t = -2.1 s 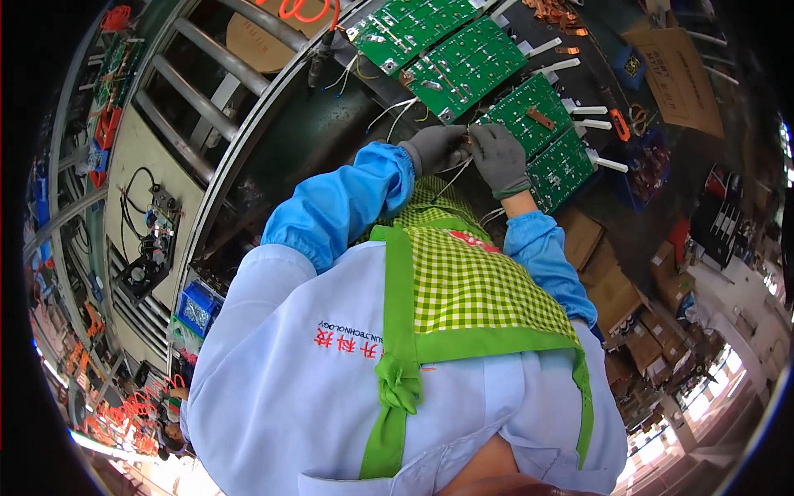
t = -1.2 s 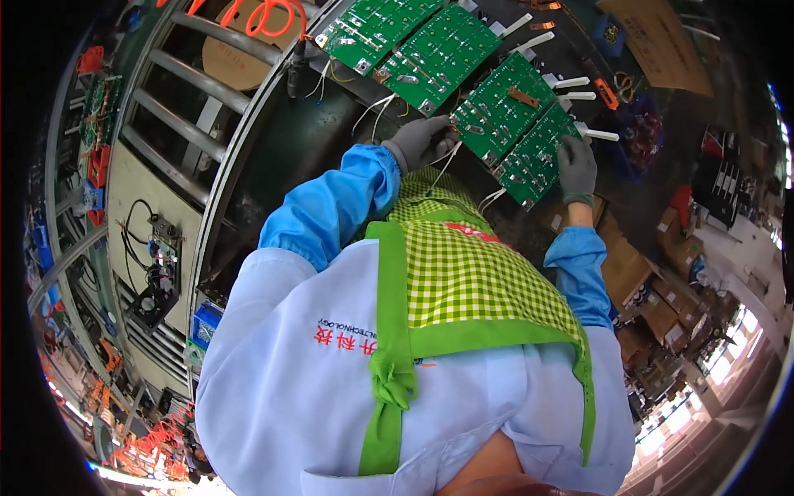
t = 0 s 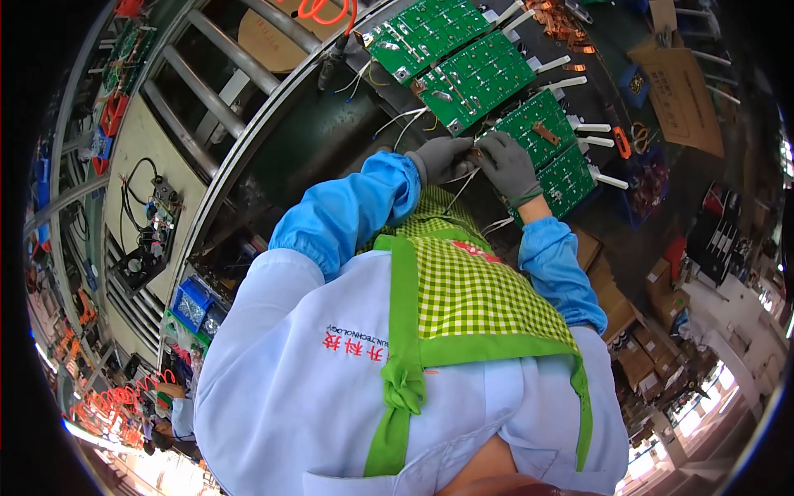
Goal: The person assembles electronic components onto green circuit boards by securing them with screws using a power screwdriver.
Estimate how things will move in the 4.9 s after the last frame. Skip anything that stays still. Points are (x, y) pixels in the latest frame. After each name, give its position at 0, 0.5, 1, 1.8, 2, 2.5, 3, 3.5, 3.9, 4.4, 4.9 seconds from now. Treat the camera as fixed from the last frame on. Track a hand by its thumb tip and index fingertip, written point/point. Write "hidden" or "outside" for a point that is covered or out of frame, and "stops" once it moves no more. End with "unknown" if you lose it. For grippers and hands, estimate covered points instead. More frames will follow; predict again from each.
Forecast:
copper strip: (546, 133) (546, 133) (546, 133) (546, 133) (537, 129) (547, 123) (498, 208) (496, 241) (529, 218) (511, 201) (508, 197)
left hand: (470, 140)/(476, 154) (470, 141)/(476, 155) (470, 141)/(477, 152) (471, 141)/(475, 155) (445, 143)/(452, 153) (486, 217)/(495, 216) (478, 193)/(479, 193) (499, 192)/(501, 195) (499, 192)/(502, 196) (501, 193)/(510, 203) (505, 192)/(507, 201)
right hand: (481, 152)/(483, 145) (484, 150)/(484, 142) (483, 151)/(482, 141) (500, 155)/(492, 144) (535, 146)/(537, 134) (558, 141)/(561, 138) (506, 226)/(510, 220) (510, 252)/(511, 245) (541, 231)/(543, 225) (515, 216)/(519, 213) (559, 199)/(565, 188)

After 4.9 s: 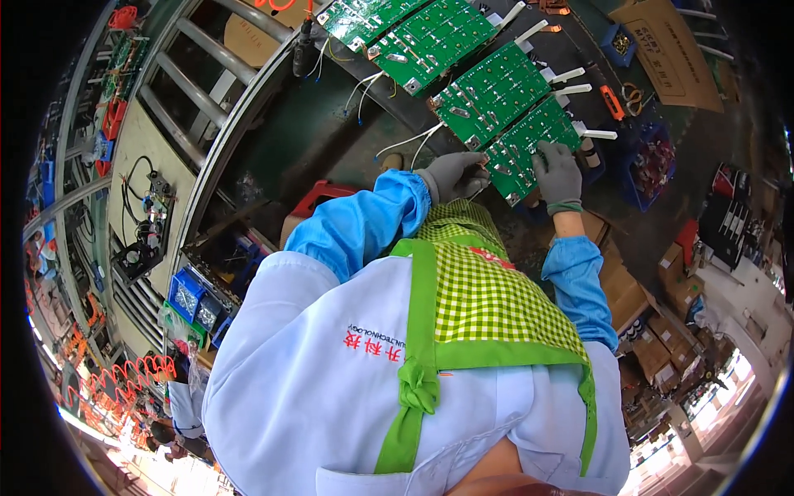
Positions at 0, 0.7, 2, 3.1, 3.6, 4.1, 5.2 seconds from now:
left hand: (481, 155)/(484, 165) (476, 158)/(483, 168) (479, 154)/(481, 169) (478, 156)/(487, 171) (475, 156)/(484, 168) (479, 160)/(483, 171) (227, 255)/(229, 254)
right hand: (540, 156)/(545, 144) (488, 167)/(489, 156) (528, 150)/(532, 144) (488, 164)/(485, 156) (486, 162)/(486, 153) (500, 166)/(491, 158) (456, 25)/(442, 25)

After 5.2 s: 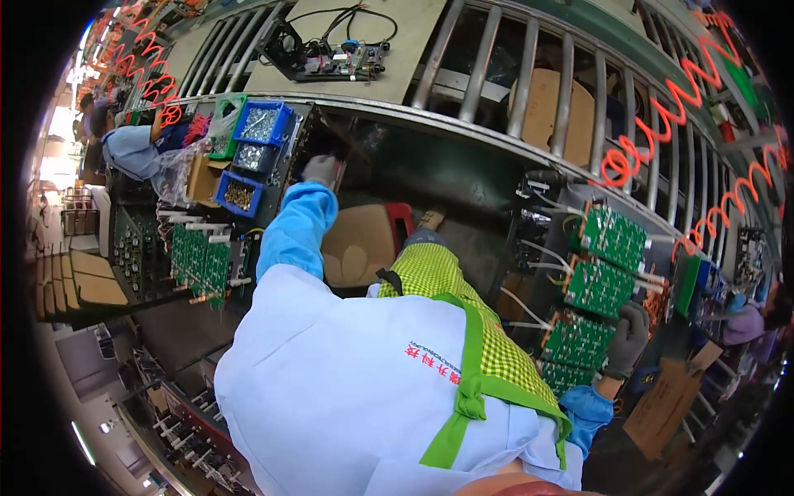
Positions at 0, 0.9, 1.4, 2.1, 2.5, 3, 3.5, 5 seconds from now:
pneumatic power screwdriver: hidden hidden hidden (663, 297) (676, 292) (754, 320) (712, 223) (701, 224)
small metal wrench: hidden hidden hidden (508, 152) (544, 181) (559, 214) (573, 214) (570, 204)
left hand: (331, 160)/(330, 160) (277, 125)/(277, 120) (364, 71)/(373, 63) (501, 154)/(510, 151) (541, 182)/(546, 182) (570, 203)/(571, 210) (578, 212)/(582, 218) (587, 209)/(585, 215)
right hand: (627, 319)/(624, 311) (588, 207)/(591, 205) (651, 324)/(653, 322) (658, 311)/(669, 304) (672, 300)/(682, 294) (763, 322)/(769, 321) (710, 212)/(724, 224) (684, 202)/(702, 211)

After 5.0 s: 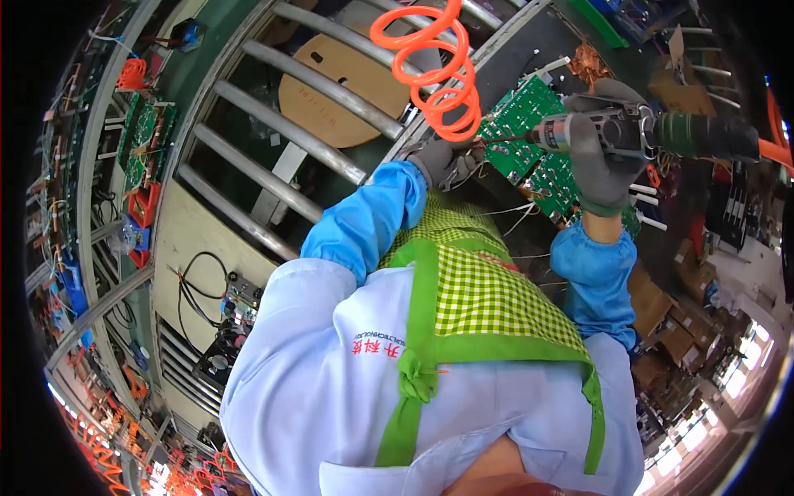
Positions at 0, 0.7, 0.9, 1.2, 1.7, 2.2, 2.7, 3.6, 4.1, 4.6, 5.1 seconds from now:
pneumatic power screwdriver: (627, 133) (626, 133) (632, 131) (630, 138) (624, 138) (627, 142) (682, 218) (668, 225) (666, 218) (665, 217) (664, 225)
small metal wrench: (464, 161) (462, 163) (464, 163) (466, 164) (464, 164) (468, 164) (477, 171) (513, 202) stops
left hand: (478, 142)/(483, 147) (472, 142)/(478, 151) (475, 142)/(481, 151) (477, 145)/(482, 152) (477, 144)/(482, 150) (481, 142)/(485, 150) (470, 179)/(478, 177) (519, 180)/(526, 193) stops
right hand: (580, 120)/(606, 88) (561, 126)/(579, 87) (566, 120)/(581, 83) (567, 120)/(580, 88) (558, 122)/(574, 93) (574, 118)/(585, 95) (670, 194)/(679, 163) (643, 204)/(656, 178) (636, 193)/(653, 175) (638, 193)/(652, 177) (636, 199)/(652, 186)

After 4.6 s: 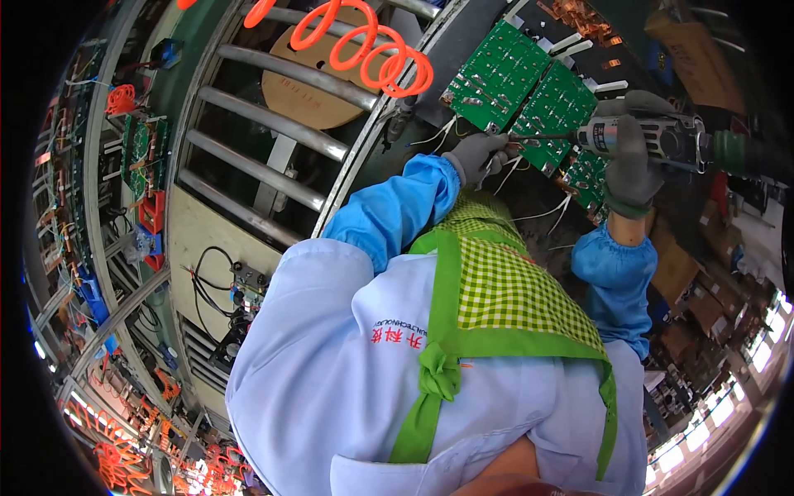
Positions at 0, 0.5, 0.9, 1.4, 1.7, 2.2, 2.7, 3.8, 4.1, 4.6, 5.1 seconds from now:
pneumatic power screwdriver: (661, 141) (663, 153) (721, 230) (703, 231) (692, 227) (698, 223) (697, 216) (692, 220) (692, 227) (691, 228) (724, 246)
small metal wrench: (495, 159) (495, 155) (483, 150) (537, 188) (538, 190) (543, 186) (544, 185) (544, 187) (546, 188) (545, 186) (532, 181)
left hand: (503, 135)/(513, 142) (504, 134)/(514, 143) (484, 153)/(492, 150) (545, 185)/(549, 175) (550, 181)/(557, 178) (549, 172)/(554, 180) (549, 180)/(554, 181) (551, 172)/(557, 177) (554, 172)/(559, 178) (553, 170)/(559, 177) (538, 184)/(539, 184)
right hand: (619, 115)/(635, 94) (620, 124)/(638, 106) (704, 202)/(717, 169) (675, 213)/(698, 190) (662, 213)/(679, 187) (671, 202)/(690, 180) (674, 196)/(691, 173) (661, 197)/(681, 185) (660, 203)/(676, 189) (663, 203)/(673, 190) (706, 226)/(720, 207)

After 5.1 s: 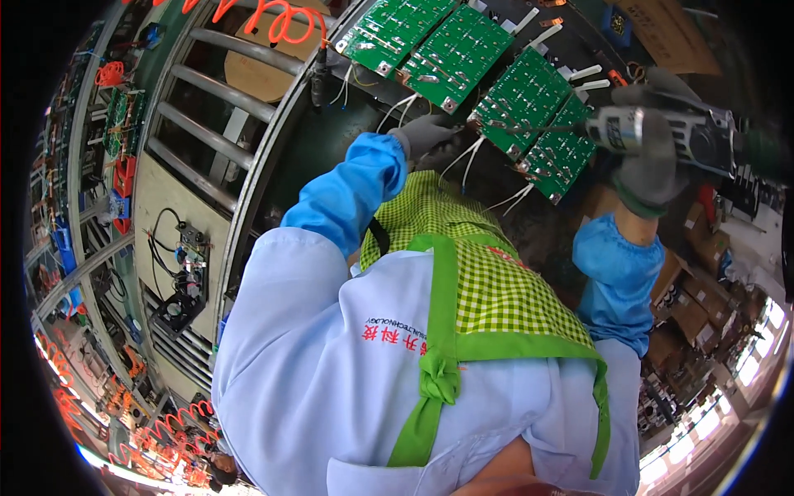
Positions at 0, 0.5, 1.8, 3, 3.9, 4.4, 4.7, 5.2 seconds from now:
pneumatic power screwdriver: (680, 136) (672, 172) (663, 194) (671, 208) (663, 204) (657, 194) (656, 185) (659, 196)
small metal wrench: (452, 133) (503, 175) (508, 175) (508, 184) (511, 180) (510, 178) (511, 174) (517, 185)
left hand: (456, 135)/(461, 138) (507, 174)/(514, 170) (511, 154)/(523, 167) (512, 164)/(518, 173) (516, 166)/(521, 174) (515, 161)/(521, 171) (515, 159)/(521, 169) (520, 168)/(524, 173)
right hand: (638, 107)/(654, 82) (636, 154)/(658, 126) (619, 179)/(639, 148) (639, 213)/(666, 188) (613, 187)/(630, 177) (613, 184)/(624, 164) (613, 176)/(625, 157) (615, 185)/(632, 162)

